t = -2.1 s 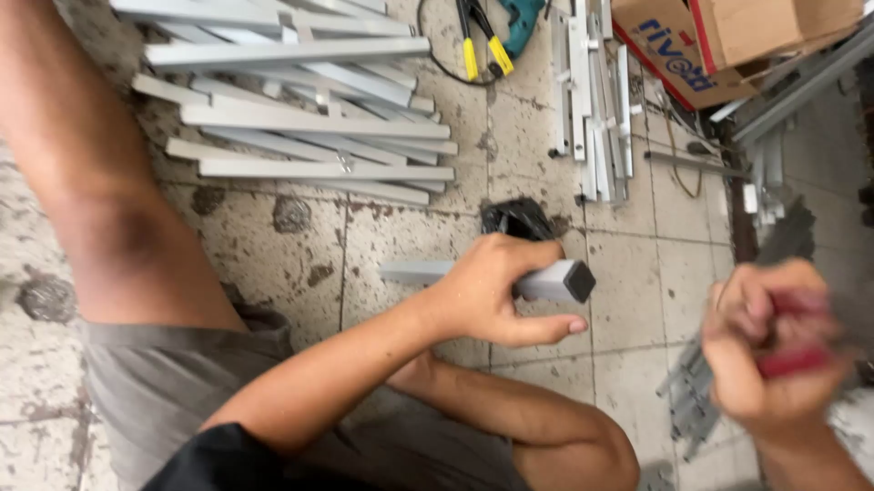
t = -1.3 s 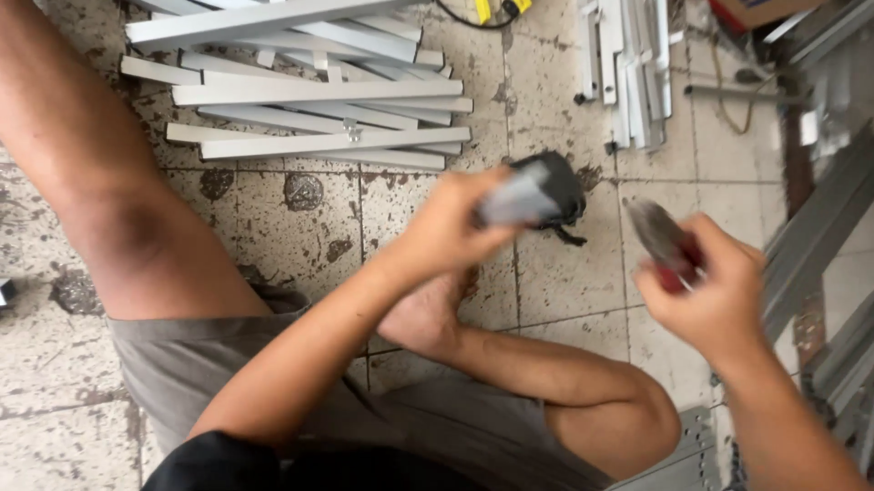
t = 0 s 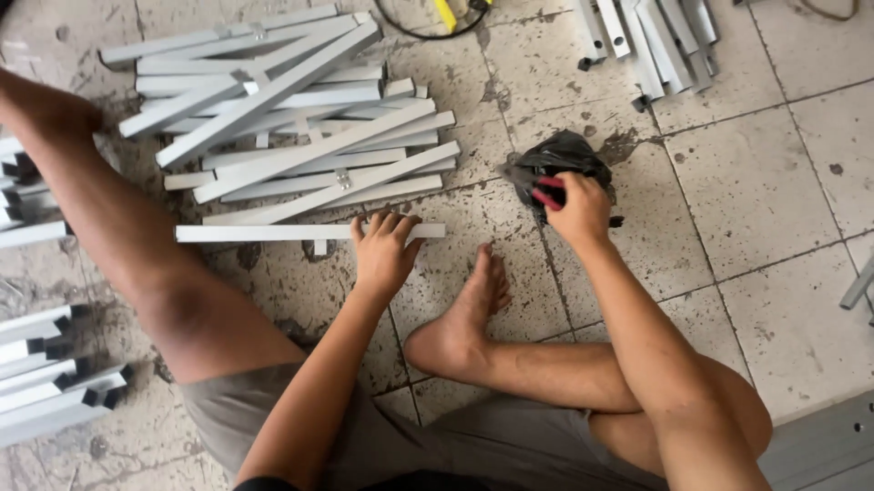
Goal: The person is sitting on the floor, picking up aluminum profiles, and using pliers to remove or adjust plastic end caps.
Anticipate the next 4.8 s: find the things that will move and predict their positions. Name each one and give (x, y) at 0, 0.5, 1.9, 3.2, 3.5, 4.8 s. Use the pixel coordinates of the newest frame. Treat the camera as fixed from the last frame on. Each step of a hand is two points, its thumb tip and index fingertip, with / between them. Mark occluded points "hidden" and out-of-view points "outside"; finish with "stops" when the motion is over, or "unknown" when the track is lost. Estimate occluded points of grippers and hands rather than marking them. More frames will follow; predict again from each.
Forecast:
red-handled pliers: (538, 187) (515, 193) (744, 352) outside outside (649, 276)
square aluminum tube: (311, 232) (387, 275) (482, 329) (420, 306) (429, 292) hidden
black plastic end cap: hidden hidden (645, 305) (565, 264) (576, 256) hidden
left hand: (417, 241)/(415, 222) (400, 276)/(368, 244) (599, 330)/(615, 279) (553, 287)/(523, 287) (563, 278)/(536, 279) unknown
right hand: (547, 202)/(555, 181) (535, 217)/(540, 196) (655, 333)/(654, 298) (807, 273)/(866, 271) outside/(836, 281) (660, 307)/(670, 291)

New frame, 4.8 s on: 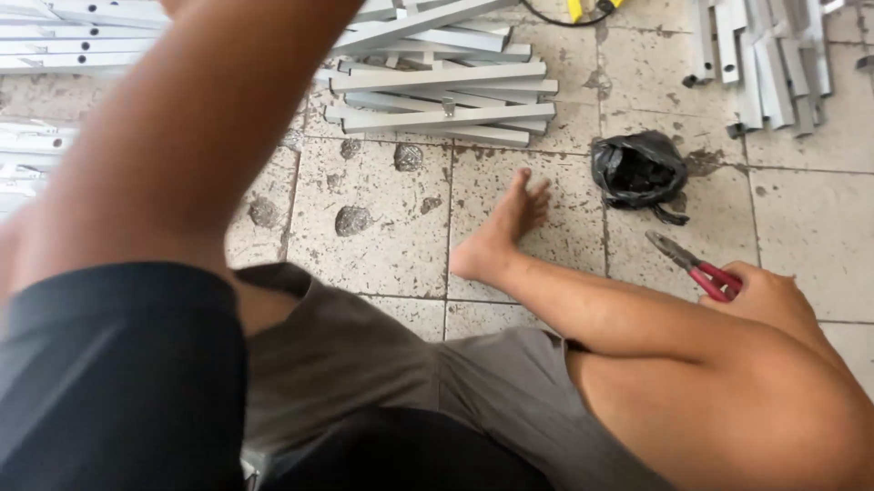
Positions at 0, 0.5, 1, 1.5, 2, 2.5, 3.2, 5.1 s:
red-handled pliers: (696, 267) (589, 198) (579, 175) stops
square aluminum tube: hidden (446, 29) (463, 42) (463, 42) hidden hidden hidden hidden
bundle of capped aluminum tubes: (437, 75) (437, 75) (437, 75) (433, 69) (419, 73) (413, 82) (741, 156) outside
right hand: (700, 285)/(714, 278) (579, 218)/(606, 191) (422, 101)/(431, 130) (426, 85)/(436, 136) (411, 97)/(396, 129) (397, 101)/(404, 115) (829, 149)/(789, 151) unknown

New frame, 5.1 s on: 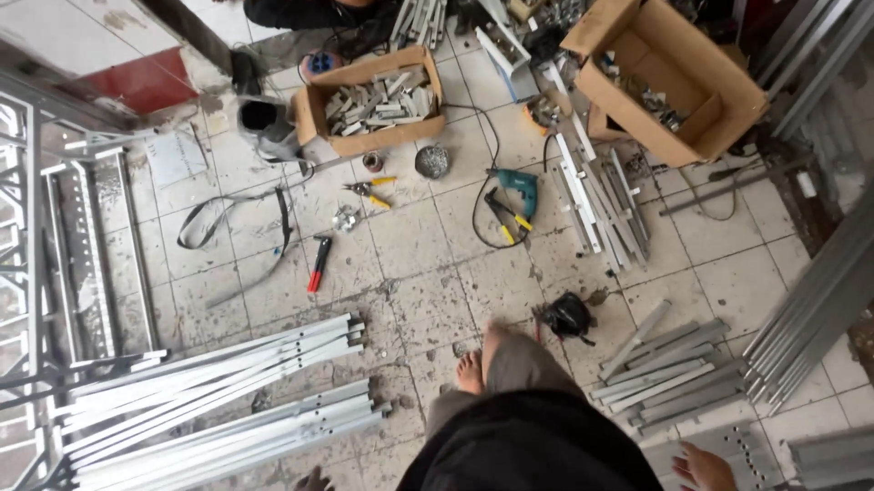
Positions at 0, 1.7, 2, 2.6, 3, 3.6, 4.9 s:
teal electric drill: (516, 187) (516, 187) (516, 187) (516, 187) (500, 153) (512, 130) (462, 86)
right hand: (680, 439)/(676, 454) outside/(645, 15) outside (498, 122)/(508, 125) (473, 89)/(465, 70) (487, 89)/(493, 91) (482, 80)/(484, 58)

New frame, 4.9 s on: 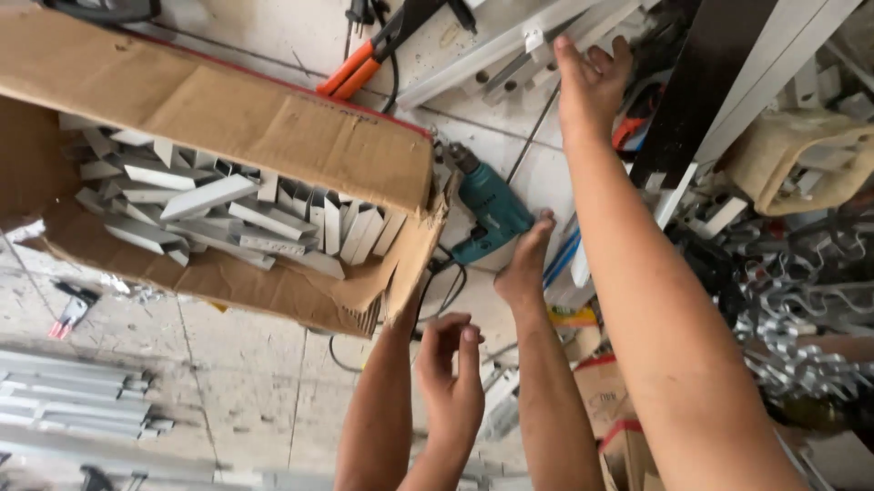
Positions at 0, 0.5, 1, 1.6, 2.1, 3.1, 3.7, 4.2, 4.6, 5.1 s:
bundle of drilled aluminum tubes with brackets: (526, 55) (530, 15) (528, 14) (847, 126) (860, 452) hidden hidden hidden hidden hidden
right hand: (498, 264)/(547, 219) (522, 57)/(565, 23) outside (729, 147)/(718, 101) outside/(644, 446) unknown

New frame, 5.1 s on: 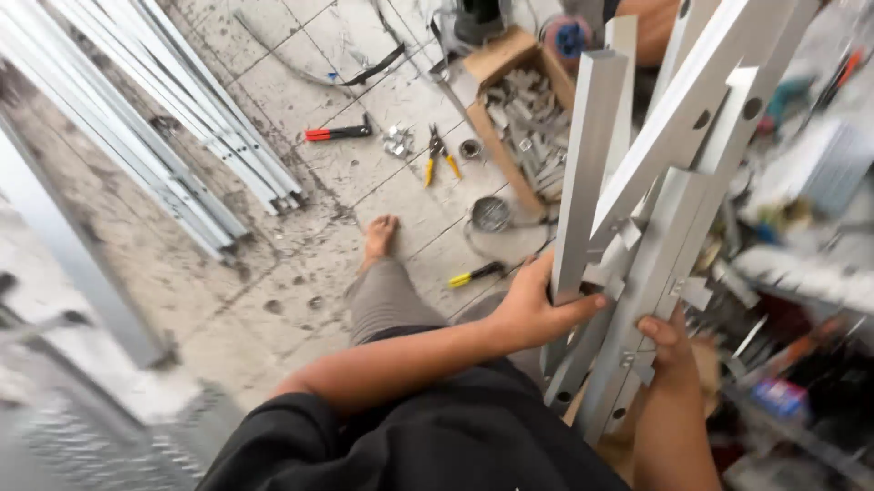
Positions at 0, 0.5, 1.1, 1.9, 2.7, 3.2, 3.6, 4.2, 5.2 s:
bundle of drilled aluminum tubes with brackets: (649, 225) (493, 365) outside (458, 413) stops
square aluminum tube: hidden hidden hidden hidden (462, 375) (462, 375) (462, 375) (464, 363) (390, 357)
black plastic end cap: hidden hidden hidden hidden hidden (454, 415) hidden hidden (388, 367)
left hand: (602, 294)/(587, 274) (458, 401)/(463, 370) outside (457, 406)/(463, 399) (455, 360)/(474, 355) (420, 332)/(439, 328) (377, 331)/(391, 326) (373, 350)/(388, 346) (389, 369)/(400, 361)
right hand: (637, 327)/(647, 282) (461, 424)/(513, 384) outside (453, 419)/(477, 419) unknown

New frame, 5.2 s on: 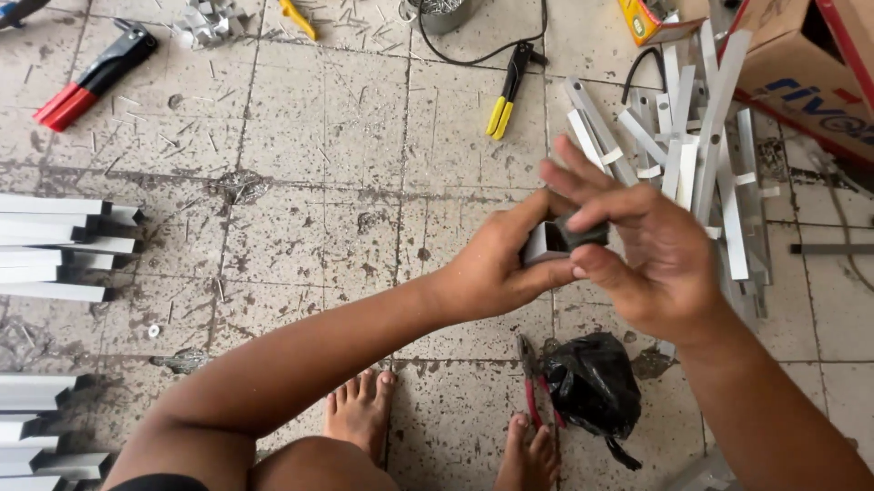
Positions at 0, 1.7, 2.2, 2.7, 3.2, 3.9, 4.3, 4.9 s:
red-handled pliers: (534, 382) (534, 382) (534, 377) (527, 360) (735, 343) outside (645, 326) (626, 352)
square aluminum tube: (544, 245) (521, 288) (515, 266) (519, 269) (500, 271) (503, 276) (499, 281) hidden
black plastic end cap: (584, 232) (628, 291) (595, 253) (595, 276) (587, 281) (600, 292) hidden hidden
left hand: (584, 270)/(579, 227) (610, 327)/(616, 294) (573, 277)/(591, 268) (573, 294)/(589, 280) (566, 298)/(577, 290) (581, 332)/(589, 303) (580, 310)/(601, 298) unknown
right hand: (575, 256)/(576, 228) (666, 360)/(652, 308) (521, 404)/(549, 358) (519, 365)/(531, 345) (709, 345)/(712, 294) (839, 363)/(836, 317) (679, 346)/(659, 317) (634, 374)/(633, 347)

